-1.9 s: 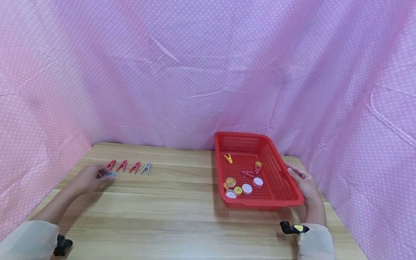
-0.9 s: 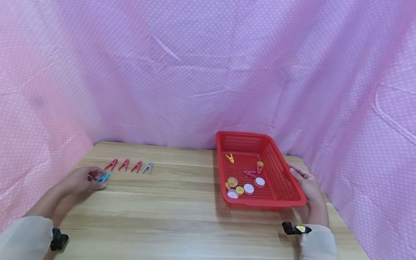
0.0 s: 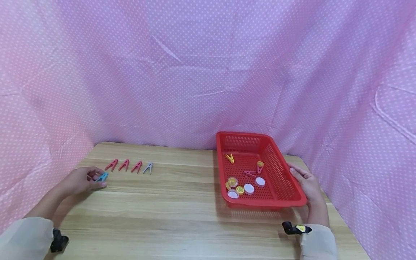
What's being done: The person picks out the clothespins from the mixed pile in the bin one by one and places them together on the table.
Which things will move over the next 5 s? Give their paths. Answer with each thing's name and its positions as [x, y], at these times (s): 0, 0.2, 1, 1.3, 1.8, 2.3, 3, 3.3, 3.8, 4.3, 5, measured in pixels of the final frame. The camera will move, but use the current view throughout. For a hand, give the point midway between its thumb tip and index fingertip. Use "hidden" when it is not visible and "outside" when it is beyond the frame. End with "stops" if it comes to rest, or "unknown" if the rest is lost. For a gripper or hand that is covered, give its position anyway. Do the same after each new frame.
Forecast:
left hand: [101, 182] [101, 182] [105, 169] [117, 162] [147, 153] [183, 151] [230, 154] [244, 161] [255, 173] [256, 179] [257, 180]

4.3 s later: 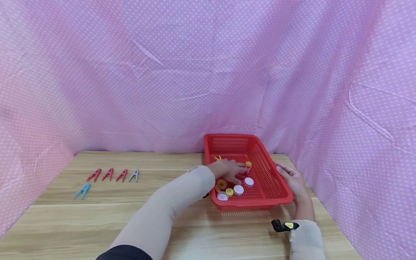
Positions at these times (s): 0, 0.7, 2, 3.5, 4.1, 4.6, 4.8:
red clothespin: [248, 169] [247, 169] [235, 172] [238, 174] [239, 173] [242, 168] [240, 167]
left hand: [244, 179] [245, 180] [235, 179] [239, 181] [242, 176] [244, 171] [241, 168]

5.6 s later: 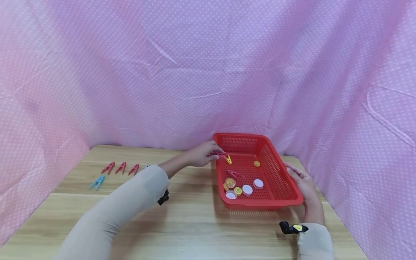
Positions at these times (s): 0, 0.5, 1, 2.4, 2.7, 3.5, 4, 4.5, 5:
red clothespin: [222, 155] [197, 160] [173, 166] [139, 187] [136, 187] [126, 188] [115, 183] stops
left hand: [220, 157] [196, 162] [171, 167] [138, 191] [138, 193] [127, 193] [112, 188] [111, 187] [111, 184]

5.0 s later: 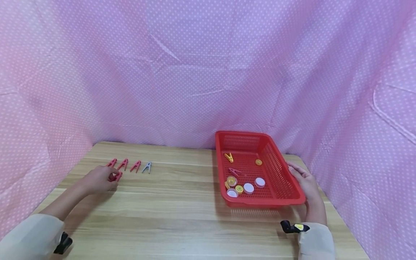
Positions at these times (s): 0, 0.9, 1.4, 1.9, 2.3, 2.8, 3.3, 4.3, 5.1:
red clothespin: [233, 171] [233, 171] [233, 171] [233, 171] [233, 171] [233, 171] [233, 171] [240, 171] [245, 161]
left hand: [114, 180] [142, 162] [171, 155] [206, 157] [226, 159] [238, 164] [237, 165] [239, 173] [247, 167]

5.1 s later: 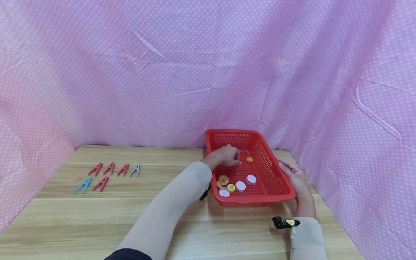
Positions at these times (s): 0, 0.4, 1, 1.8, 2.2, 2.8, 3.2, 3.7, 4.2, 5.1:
red clothespin: [236, 160] [237, 155] [232, 151] [210, 148] [187, 152] [151, 164] [124, 175] [112, 182] [114, 185] [115, 185]
left hand: [238, 165] [238, 163] [235, 156] [209, 152] [186, 156] [150, 167] [123, 179] [111, 188] [113, 192] [114, 192]

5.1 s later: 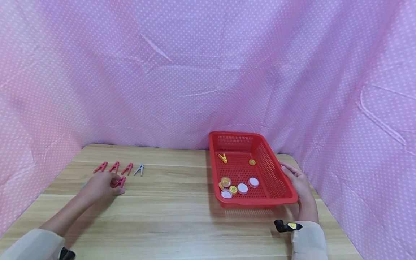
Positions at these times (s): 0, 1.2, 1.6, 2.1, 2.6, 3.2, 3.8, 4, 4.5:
yellow clothespin: [222, 157] [222, 157] [222, 157] [222, 157] [222, 157] [225, 159] [225, 167] [227, 169] [230, 169]
left hand: [119, 190] [191, 154] [215, 154] [223, 155] [226, 160] [227, 159] [232, 169] [235, 171] [229, 172]

